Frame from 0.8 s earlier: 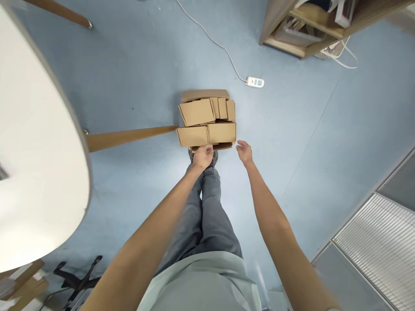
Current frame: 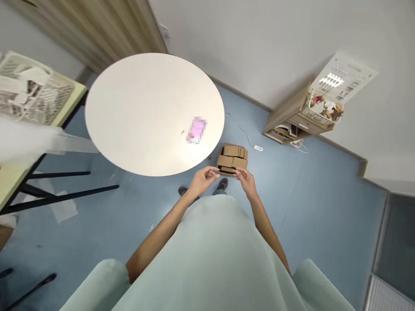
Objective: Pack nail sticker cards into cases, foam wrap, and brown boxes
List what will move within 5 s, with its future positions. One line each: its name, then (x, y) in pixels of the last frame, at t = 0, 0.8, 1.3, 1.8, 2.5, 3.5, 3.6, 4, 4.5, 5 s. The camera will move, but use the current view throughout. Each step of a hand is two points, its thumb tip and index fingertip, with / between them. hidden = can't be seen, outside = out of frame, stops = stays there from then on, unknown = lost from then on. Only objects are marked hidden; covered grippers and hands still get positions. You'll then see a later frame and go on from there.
nail sticker card: hidden hidden hidden hidden (26, 112) outside outside outside outside outside
left hand: (220, 174)/(218, 171) (20, 208)/(46, 197) outside outside (26, 118)/(38, 115) outside outside outside outside outside
right hand: (235, 169)/(234, 169) (48, 194)/(75, 185) outside outside outside outside outside outside outside outside

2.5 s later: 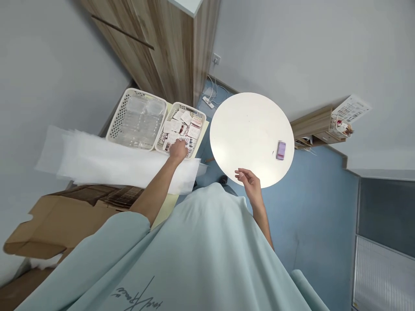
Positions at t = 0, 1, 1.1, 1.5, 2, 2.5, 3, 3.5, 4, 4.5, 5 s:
nail sticker card: (184, 144) (257, 157) (261, 159) (264, 160) (256, 157) (256, 158) (255, 157) (255, 158) (255, 161) stops
left hand: (187, 149)/(186, 145) (256, 161)/(246, 163) (259, 161)/(251, 163) (269, 163)/(263, 160) (259, 163)/(246, 151) (255, 163)/(249, 154) (259, 167)/(250, 154) (255, 164)/(246, 156) (251, 155)/(243, 160) (254, 156)/(246, 163) (257, 157)/(250, 161)
right hand: (240, 172)/(237, 170) (269, 152)/(260, 155) (273, 153)/(264, 156) (275, 154)/(266, 155) (264, 154)/(261, 157) (268, 152)/(261, 155) (267, 154)/(259, 154) (266, 155)/(258, 158) (267, 158)/(258, 160) (266, 163)/(259, 166) (266, 162)/(260, 164)

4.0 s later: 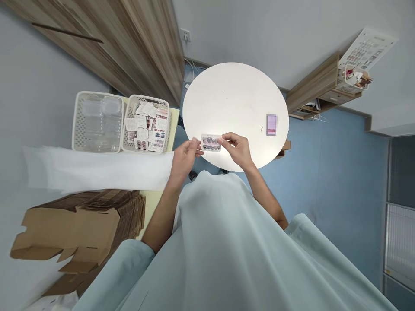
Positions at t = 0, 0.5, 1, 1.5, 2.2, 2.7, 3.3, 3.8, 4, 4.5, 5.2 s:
nail sticker card: (211, 143) (213, 146) (215, 145) (216, 142) (222, 146) (233, 142) (221, 141) (207, 145) stops
left hand: (198, 137)/(202, 145) (207, 137)/(206, 148) (209, 139)/(212, 144) (215, 148)/(209, 135) (220, 138)/(225, 131) (240, 140)/(231, 128) (221, 144)/(214, 136) (198, 150)/(198, 143) (186, 150)/(187, 144) (119, 149)/(116, 141) (120, 111)/(113, 99)
right hand: (216, 137)/(217, 142) (218, 143)/(219, 148) (220, 143)/(220, 145) (224, 143)/(221, 142) (232, 148)/(227, 147) (236, 148)/(238, 146) (229, 142)/(228, 144) (213, 150)/(215, 148) (206, 150)/(208, 148) (157, 145)/(160, 142) (148, 145)/(151, 142)

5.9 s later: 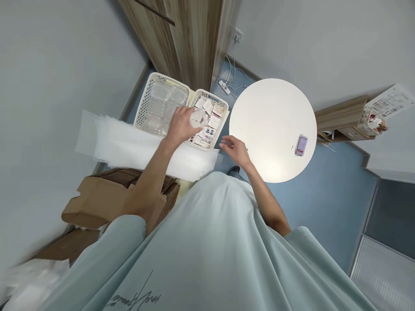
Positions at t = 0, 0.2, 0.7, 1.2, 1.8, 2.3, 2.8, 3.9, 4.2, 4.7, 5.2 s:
nail sticker card: (246, 150) (246, 150) (246, 150) (246, 150) (246, 150) (246, 150) hidden (244, 150) (250, 151) (288, 153) (291, 161)
clear plastic hinged case: (198, 118) (221, 135) (271, 161) (288, 169) (290, 165) (288, 167) (280, 150) (231, 147) (240, 147) (268, 149) (278, 153)
left hand: (205, 129)/(198, 109) (226, 145)/(222, 125) (280, 172)/(276, 154) (297, 178)/(293, 165) (300, 175)/(297, 161) (297, 178)/(297, 162) (289, 145)/(278, 146) (232, 134)/(228, 139) (243, 140)/(238, 140) (274, 142)/(271, 143) (287, 145)/(282, 146)
right hand: (219, 144)/(220, 139) (228, 148)/(229, 132) (275, 172)/(273, 153) (298, 178)/(292, 163) (299, 173)/(292, 158) (296, 176)/(289, 158) (298, 160)/(283, 148) (243, 153)/(245, 149) (252, 152)/(252, 150) (287, 153)/(286, 150) (290, 160)/(286, 155)

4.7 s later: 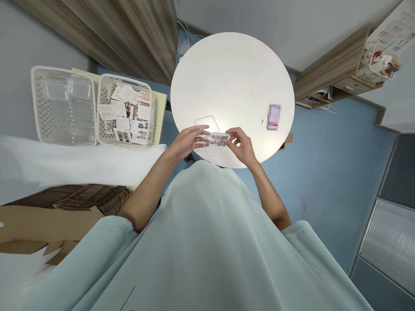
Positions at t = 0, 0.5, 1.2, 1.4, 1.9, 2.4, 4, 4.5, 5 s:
nail sticker card: (219, 139) (229, 148) (225, 157) (222, 156) (218, 152) (219, 147) (195, 140) stops
clear plastic hinged case: (209, 136) (225, 139) (224, 147) (223, 146) (219, 149) (219, 147) (195, 139) stops
left hand: (206, 127)/(209, 127) (222, 127)/(225, 128) (221, 135)/(223, 137) (217, 143)/(219, 144) (213, 147)/(213, 146) (214, 146)/(215, 142) (191, 145)/(191, 137) (153, 157)/(153, 152) (128, 165)/(117, 160)
right hand: (222, 138)/(225, 134) (232, 146)/(229, 140) (231, 136)/(229, 139) (230, 136)/(228, 137) (231, 144)/(224, 138) (231, 146)/(228, 138) (201, 146)/(202, 142) (178, 147)/(179, 143) (120, 167)/(120, 166)

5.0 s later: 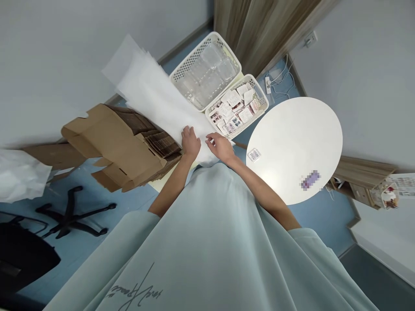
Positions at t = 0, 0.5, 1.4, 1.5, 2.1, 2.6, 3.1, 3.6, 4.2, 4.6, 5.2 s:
nail sticker card: (254, 155) (254, 155) (254, 155) (254, 155) (254, 155) (254, 155) (256, 154) (265, 163) (267, 172) (267, 173) hidden
clear plastic hinged case: (254, 155) (254, 155) (254, 155) (254, 155) (254, 155) (254, 155) (256, 154) (264, 163) (267, 172) stops
white foam wrap sheet: (162, 101) (164, 103) (219, 119) (231, 121) (270, 148) (268, 154) (272, 149) (274, 151) (278, 151) (278, 147) (272, 142)
left hand: (200, 138)/(196, 128) (196, 136)/(199, 136) (234, 146)/(218, 123) (246, 149)/(234, 125) (276, 161)/(276, 153) (267, 164)/(267, 161) (251, 156)/(255, 150) (256, 167)/(261, 157) (259, 175)/(265, 167) (260, 175)/(266, 167) (262, 168)/(260, 168)
right hand: (207, 141)/(205, 139) (207, 142)/(206, 140) (265, 135)/(261, 143) (282, 143)/(274, 150) (292, 177)/(286, 181) (280, 176)/(279, 178) (281, 171)/(280, 174) (281, 177)/(281, 176) (274, 185)/(272, 186) (270, 180)/(266, 180) (260, 173)/(257, 172)

